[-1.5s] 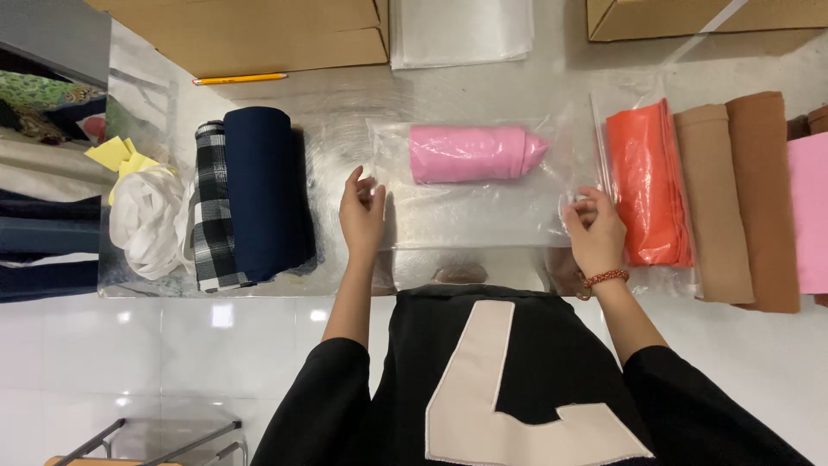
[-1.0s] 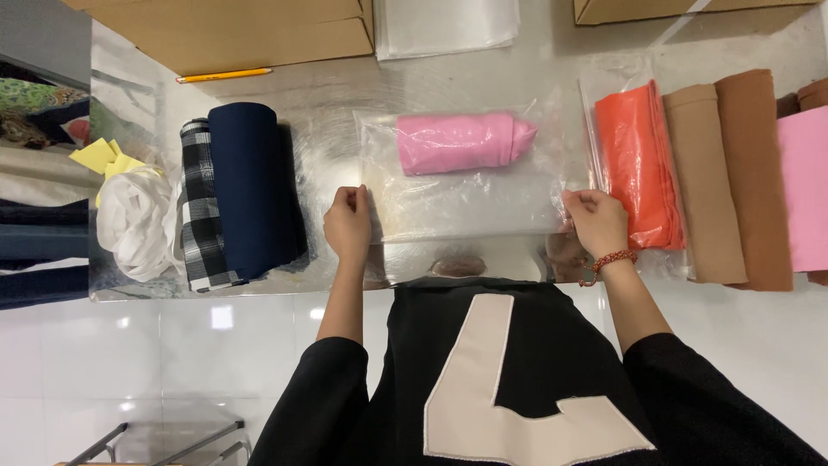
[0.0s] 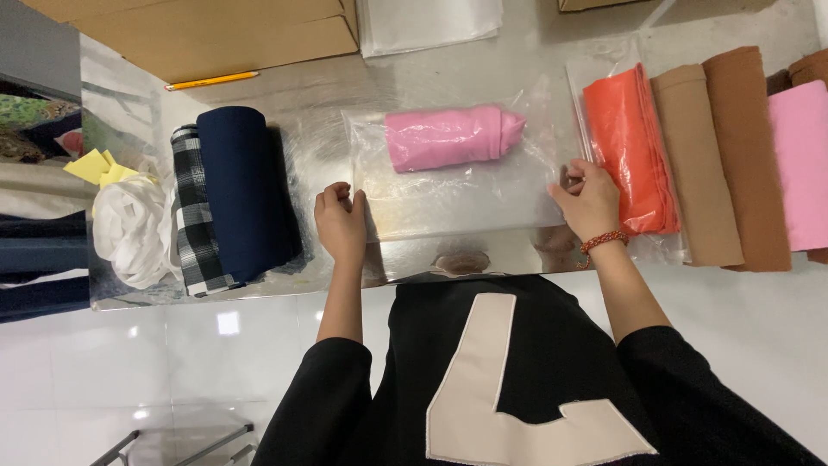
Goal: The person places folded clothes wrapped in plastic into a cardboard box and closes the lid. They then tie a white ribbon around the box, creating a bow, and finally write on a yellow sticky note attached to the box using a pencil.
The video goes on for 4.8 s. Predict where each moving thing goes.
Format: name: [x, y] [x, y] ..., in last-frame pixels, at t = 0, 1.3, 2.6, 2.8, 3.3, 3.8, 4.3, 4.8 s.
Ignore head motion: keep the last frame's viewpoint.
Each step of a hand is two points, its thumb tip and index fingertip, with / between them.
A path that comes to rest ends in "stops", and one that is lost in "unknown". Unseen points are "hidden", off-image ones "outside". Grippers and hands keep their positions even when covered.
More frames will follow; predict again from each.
pink rolled garment in clear plastic bag: [452, 140] [453, 100] [444, 174] [441, 176] [441, 180] [559, 154] [577, 166] [577, 166]
left hand: [360, 195]/[346, 190] [340, 118]/[337, 132] [336, 186]/[337, 191] [339, 186]/[340, 191] [341, 182]/[344, 183] [407, 136]/[408, 134] [397, 133]/[402, 129] [394, 135]/[399, 133]
right hand: [551, 188]/[572, 164] [572, 103]/[573, 116] [494, 140]/[501, 133] [427, 132]/[449, 133] [436, 199]/[437, 142] [559, 167]/[581, 126] [480, 52]/[494, 9] outside

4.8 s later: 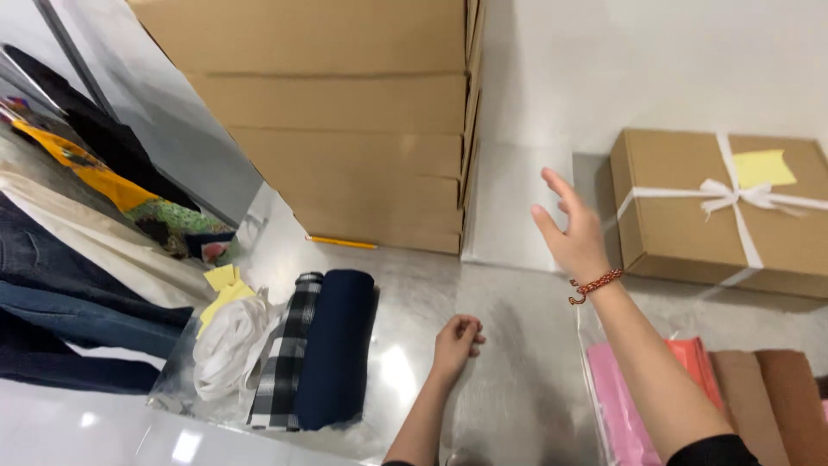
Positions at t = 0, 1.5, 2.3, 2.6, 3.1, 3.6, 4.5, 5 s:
orange rolled garment in clear plastic bag: [693, 375] [693, 375] [693, 375] [693, 375] [693, 375] [693, 375] [687, 399] [688, 405]
brown cardboard box with hinged lid: hidden [381, 38] [482, 342] [495, 385] [480, 382] [509, 423] [495, 411] [495, 411]
left hand: [475, 325]/[479, 324] [406, 286]/[375, 238] outside outside outside outside [515, 305]/[502, 283] [549, 362]/[545, 340]
right hand: [535, 207]/[546, 169] [579, 124]/[606, 44] outside outside outside outside [689, 382]/[712, 375] [676, 392]/[712, 384]

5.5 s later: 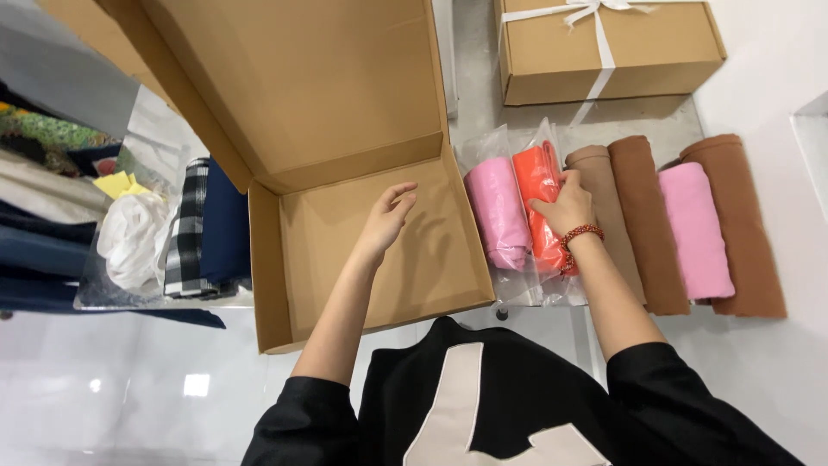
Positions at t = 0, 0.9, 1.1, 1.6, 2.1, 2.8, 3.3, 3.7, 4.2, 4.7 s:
pink rolled garment in clear plastic bag: [498, 214] [498, 214] [498, 214] [498, 214] [494, 209] [493, 120] [369, 265] [384, 235] stops
orange rolled garment in clear plastic bag: [543, 210] [319, 213] [340, 217] [345, 196] [345, 196] [345, 196] [345, 196] [345, 196] [345, 196] hidden
brown cardboard box with hinged lid: [367, 239] [367, 239] [367, 239] [367, 239] [367, 239] [367, 239] [367, 239] [383, 219] [389, 196] [398, 196]
left hand: [413, 198]/[415, 185] [358, 264]/[355, 251] [321, 291]/[318, 276] [392, 249]/[391, 236] [443, 243]/[442, 232] [397, 238]/[400, 232] [249, 325]/[246, 314] [283, 302]/[282, 290] [298, 289]/[293, 274] [292, 288]/[288, 274]
right hand: [531, 202]/[560, 181] [343, 204]/[319, 168] [346, 216]/[326, 193] [512, 161]/[519, 149] [482, 205]/[505, 215] [503, 134]/[515, 110] [352, 258]/[341, 247] [415, 64]/[400, 37] [446, 65]/[459, 27] [521, 178]/[510, 176]

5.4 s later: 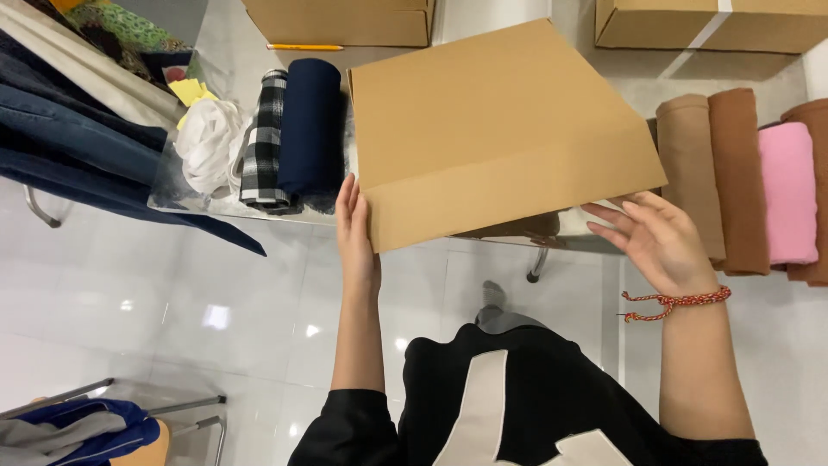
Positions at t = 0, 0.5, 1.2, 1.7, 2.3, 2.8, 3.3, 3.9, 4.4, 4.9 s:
brown cardboard box with hinged lid: [492, 136] [480, 145] [474, 138] [474, 125] [482, 25] [477, 20] [473, 28] [480, 61] [470, 122] [464, 133]
left hand: [363, 196]/[351, 175] [387, 234]/[365, 216] [388, 210]/[370, 198] [344, 189]/[357, 186] [286, 85]/[304, 58] [288, 83]/[304, 61] [267, 33]/[245, 20] [343, 98]/[306, 66] [364, 195]/[366, 195] [364, 207]/[352, 208]
right hand: [625, 205]/[612, 201] [589, 246]/[608, 234] [582, 160]/[599, 160] [630, 142]/[608, 143] outside outside outside [623, 17]/outside [599, 120]/[582, 121] [562, 144]/[566, 125]

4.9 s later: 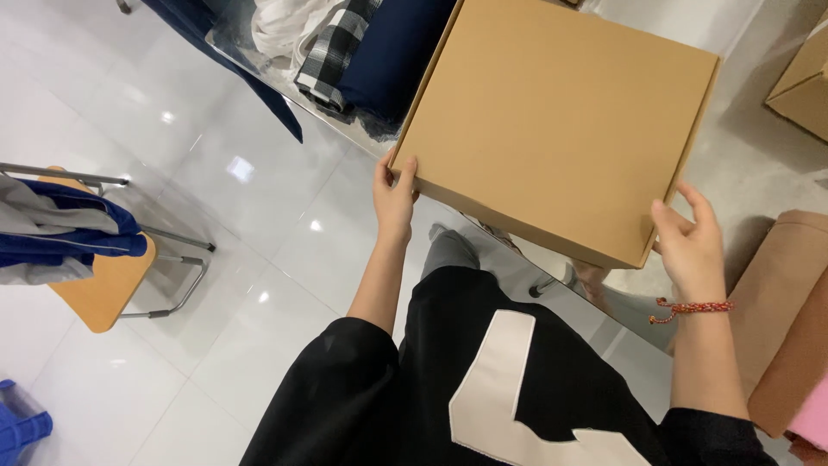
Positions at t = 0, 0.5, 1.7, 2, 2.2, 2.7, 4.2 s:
brown cardboard box with hinged lid: [556, 129] [575, 149] stops
white ribbon: [285, 16] [285, 16] outside outside outside [205, 218] [189, 334]
left hand: [410, 158]/[398, 150] [383, 145]/[380, 141] [288, 12]/[282, 5] outside outside [188, 201]/[203, 195] [209, 357]/[219, 334]
right hand: [656, 203]/[674, 184] [439, 191]/[452, 144] [429, 94]/[459, 71] [426, 93]/[457, 69] [429, 100]/[454, 78] [292, 214]/[286, 194] [242, 293]/[236, 265]

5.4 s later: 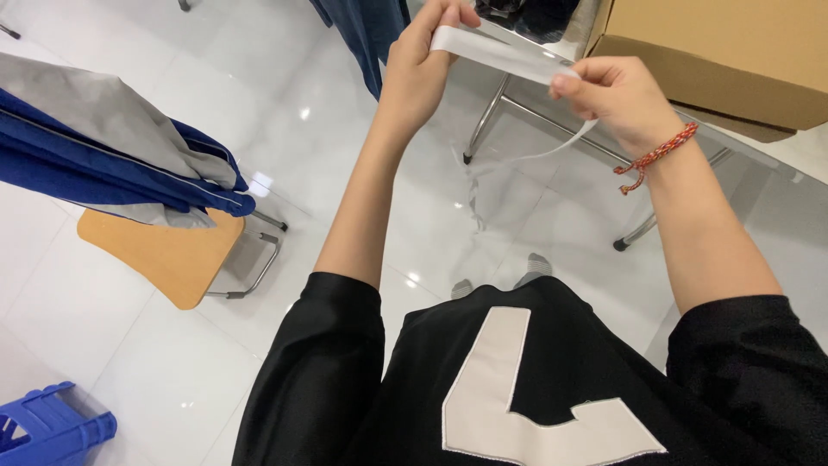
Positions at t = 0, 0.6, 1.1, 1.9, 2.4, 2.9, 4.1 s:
brown cardboard box with hinged lid: [722, 54] [722, 54] [722, 54] [722, 54] [722, 54] [722, 54] [704, 55]
white ribbon: [505, 56] [528, 34] [537, 46] [605, 85] [781, 46] outside [748, 15]
left hand: [452, 13]/[475, 30] [467, 48]/[453, 73] [473, 52]/[466, 76] [513, 76]/[492, 96] [643, 7]/[624, 19] outside outside
right hand: [554, 80]/[553, 94] [591, 15]/[632, 36] [607, 41]/[648, 58] [704, 76]/[739, 101] outside outside outside

